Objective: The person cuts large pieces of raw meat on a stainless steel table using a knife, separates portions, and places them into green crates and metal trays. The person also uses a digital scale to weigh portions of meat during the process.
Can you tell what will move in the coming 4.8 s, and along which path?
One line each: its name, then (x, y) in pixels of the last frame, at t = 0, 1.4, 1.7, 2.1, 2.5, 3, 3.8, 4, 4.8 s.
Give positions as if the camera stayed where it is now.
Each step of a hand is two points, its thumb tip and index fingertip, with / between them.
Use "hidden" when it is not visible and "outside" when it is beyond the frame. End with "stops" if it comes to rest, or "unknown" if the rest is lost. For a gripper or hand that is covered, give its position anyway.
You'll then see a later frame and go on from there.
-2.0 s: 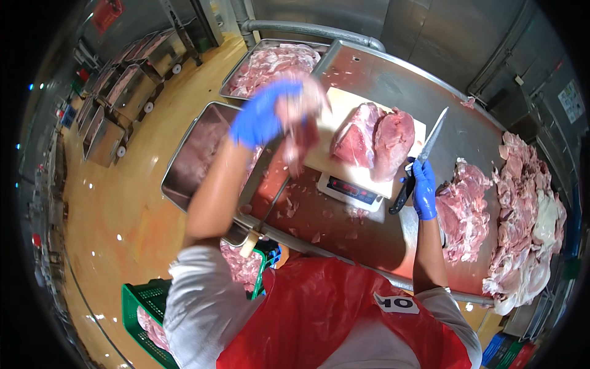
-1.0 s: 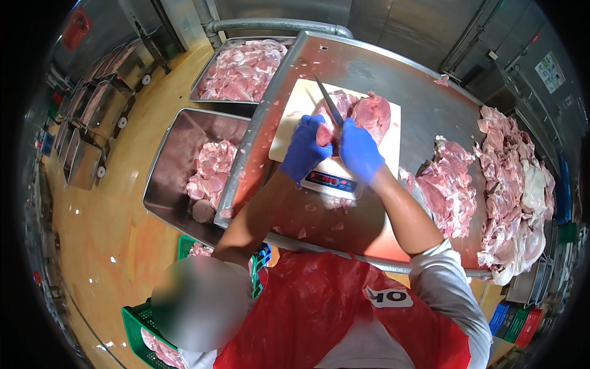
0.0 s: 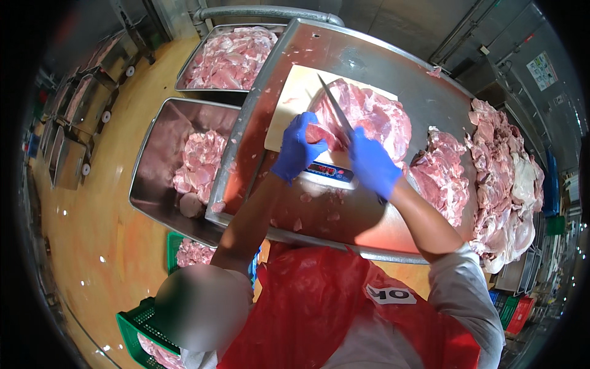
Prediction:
long knife with black handle: (348, 131) (333, 100) (335, 124) (360, 180) (325, 117) (358, 187) (413, 141) (407, 123) (374, 110)
large piece of raw meat: (362, 120) (369, 121) (366, 122) (359, 122) (365, 128) (365, 131) (364, 129) (364, 128) (345, 117)
thick flap of meat: hidden hidden hidden (299, 139) (304, 161) (235, 122) hidden hidden hidden
left hand: (326, 140)/(317, 121) (318, 148)/(313, 124) (313, 143)/(307, 121) (305, 151)/(298, 134) (308, 172)/(303, 158) (237, 129)/(225, 118) (339, 137)/(323, 104) (343, 134)/(324, 99) (340, 113)/(333, 76)
right hand: (353, 153)/(358, 142) (334, 121)/(339, 114) (339, 145)/(343, 137) (366, 203)/(372, 193) (330, 144)/(334, 139) (367, 210)/(373, 204) (413, 136)/(408, 137) (404, 125)/(398, 124) (372, 116)/(366, 112)

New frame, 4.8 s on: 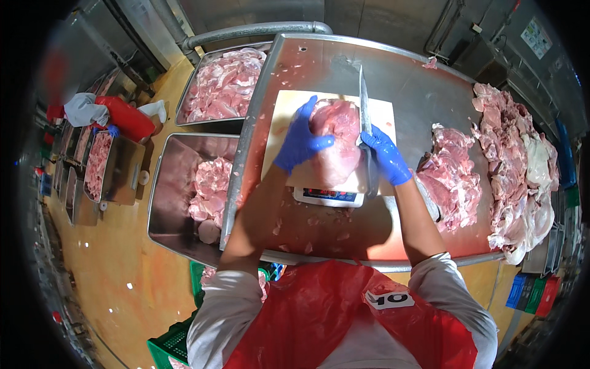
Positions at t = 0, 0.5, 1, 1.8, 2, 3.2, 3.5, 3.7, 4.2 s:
long knife with black handle: (366, 126) (362, 155) (366, 122) (339, 168) (319, 141) (342, 172) (333, 160) (348, 171) (373, 191)
large piece of raw meat: (336, 140) (331, 136) (331, 127) (332, 131) (330, 130) (338, 139) stops
long strip of meat: hidden hidden hidden hidden hidden (298, 168) (283, 173) (284, 171) (276, 170)
left hand: (331, 136)/(317, 98) (321, 160)/(302, 128) (313, 121)/(308, 118) (308, 127)/(301, 126) (302, 129)/(296, 128) (275, 149)/(272, 145) (312, 167)/(308, 155) (308, 168)/(310, 164) (268, 169)/(271, 164)
right hand: (364, 134)/(359, 130) (362, 169)/(361, 155) (363, 131)/(365, 118) (335, 176)/(341, 168) (324, 161)/(329, 154) (352, 184)/(353, 177) (352, 179)/(352, 170) (360, 184)/(359, 176) (390, 211)/(390, 203)

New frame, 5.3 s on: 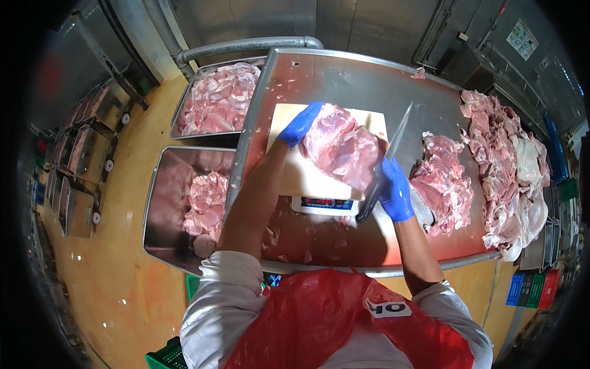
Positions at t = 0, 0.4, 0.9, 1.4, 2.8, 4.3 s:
long knife with black handle: (388, 159) (366, 144) (353, 116) (347, 115) (385, 167) (353, 186)
left hand: (317, 110)/(323, 106) (316, 116)/(319, 111) (327, 180)/(307, 157) (348, 176)/(317, 147) (328, 115)/(333, 121) (325, 189)/(327, 182)
right hand: (386, 161)/(381, 160) (363, 147)/(358, 140) (354, 130)/(348, 125) (346, 124)/(341, 122) (386, 176)/(384, 182) (364, 194)/(367, 188)

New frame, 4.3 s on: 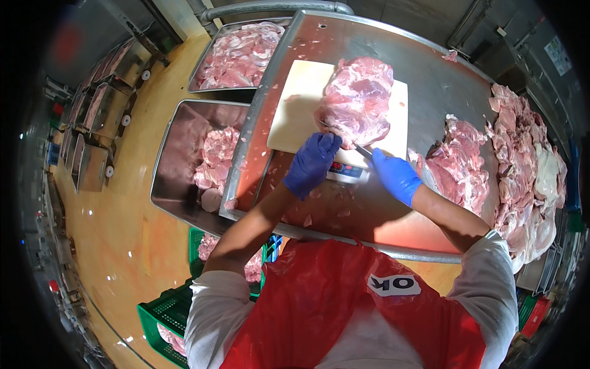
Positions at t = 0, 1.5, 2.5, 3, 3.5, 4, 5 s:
long knife with black handle: (367, 154) (389, 156) (346, 136) (378, 169) (343, 132) (370, 173) (406, 196)
left hand: (335, 151)/(339, 144) (311, 127)/(308, 125) (329, 128)/(328, 134) (327, 158)/(324, 164) (328, 160)/(326, 163) (315, 168)/(318, 168) (278, 46)/(279, 51)
right hand: (377, 164)/(381, 159) (398, 172)/(400, 165) (356, 154)/(356, 145) (388, 188)/(390, 179) (355, 157)/(358, 147) (381, 194)/(383, 183) (401, 213)/(405, 214)

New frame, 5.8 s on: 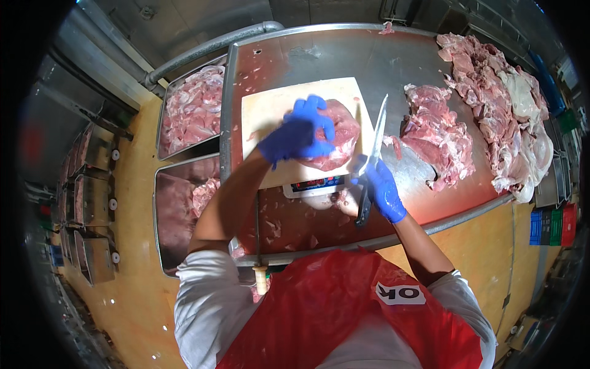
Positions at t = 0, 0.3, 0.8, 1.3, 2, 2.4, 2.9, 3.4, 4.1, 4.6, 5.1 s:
long knife with black handle: (374, 157) (367, 147) (352, 118) (390, 126) (408, 134) (406, 139) (402, 142) (373, 156) (323, 146) (359, 158) (303, 131)
large piece of raw meat: (327, 135) (324, 135) (317, 129) (309, 126) (307, 123) (307, 123) (307, 122) (315, 128) stops
left hand: (330, 148)/(326, 134) (327, 124)/(331, 104) (323, 137)/(315, 111) (315, 107)/(308, 89) (304, 80)/(306, 76) (288, 84)/(293, 75) (291, 108)/(294, 94) (304, 116)/(306, 108) (300, 132)/(297, 130) (299, 125)/(295, 119) (288, 129)/(280, 131)
right hand: (370, 164)/(361, 157) (361, 151)/(354, 146) (348, 117)/(344, 122) (386, 130)/(379, 125) (404, 140)/(397, 135) (402, 147)/(399, 151) (398, 148)/(395, 153) (369, 167)/(370, 168) (327, 158)/(335, 154) (360, 170)/(367, 169) (305, 141)/(309, 135)

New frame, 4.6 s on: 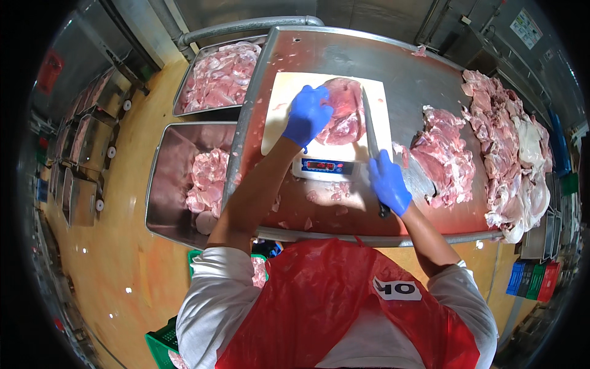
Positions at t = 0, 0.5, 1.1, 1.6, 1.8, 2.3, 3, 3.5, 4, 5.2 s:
long knife with black handle: (373, 149) (331, 111) (330, 137) (357, 125) (383, 123) (407, 152) (355, 147) (356, 148) (388, 163) (400, 168)
thin slice of lean meat: hidden hidden hidden (277, 169) (235, 102) hidden hidden hidden hidden hidden
left hand: (329, 104)/(327, 98) (318, 105)/(311, 105) (300, 115)/(299, 117) (270, 153)/(276, 146) (221, 87)/(232, 87) (309, 71)/(310, 67) (350, 96)/(352, 88) (355, 112)/(361, 98) (353, 109)/(361, 88) (223, 83)/(229, 85)
right hand: (372, 161)/(378, 162) (330, 120)/(335, 118) (335, 150)/(341, 142) (358, 136)/(364, 134) (379, 132)/(382, 135) (404, 157)/(403, 165) (367, 159)/(366, 151) (368, 161)/(368, 152) (405, 174)/(405, 167) (407, 181)/(408, 169)

